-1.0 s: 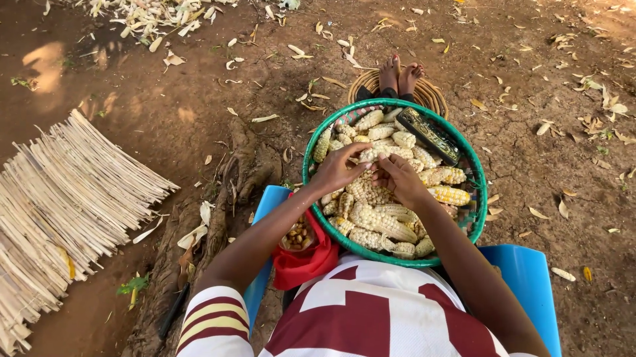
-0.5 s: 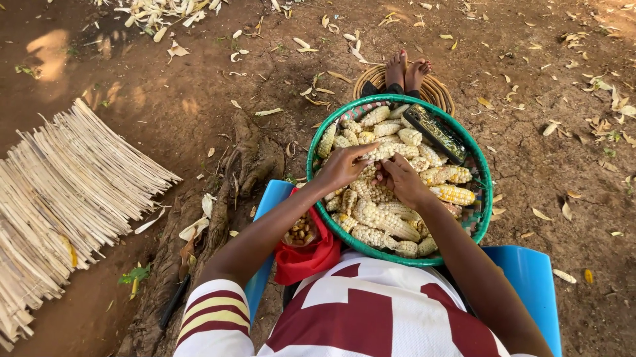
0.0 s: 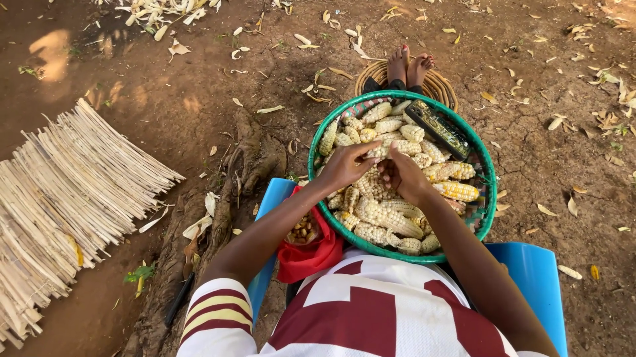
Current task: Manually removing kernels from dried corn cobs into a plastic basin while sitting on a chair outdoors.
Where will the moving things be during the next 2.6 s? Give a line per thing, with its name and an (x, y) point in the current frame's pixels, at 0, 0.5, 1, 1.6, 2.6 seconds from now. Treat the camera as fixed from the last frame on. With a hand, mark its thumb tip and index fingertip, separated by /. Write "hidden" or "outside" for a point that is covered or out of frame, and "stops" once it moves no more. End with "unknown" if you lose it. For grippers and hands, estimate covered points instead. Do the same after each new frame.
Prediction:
right hand: (392, 147)/(380, 167) (381, 160)/(382, 168) (384, 156)/(383, 168) (384, 155)/(382, 166) (402, 143)/(380, 170)

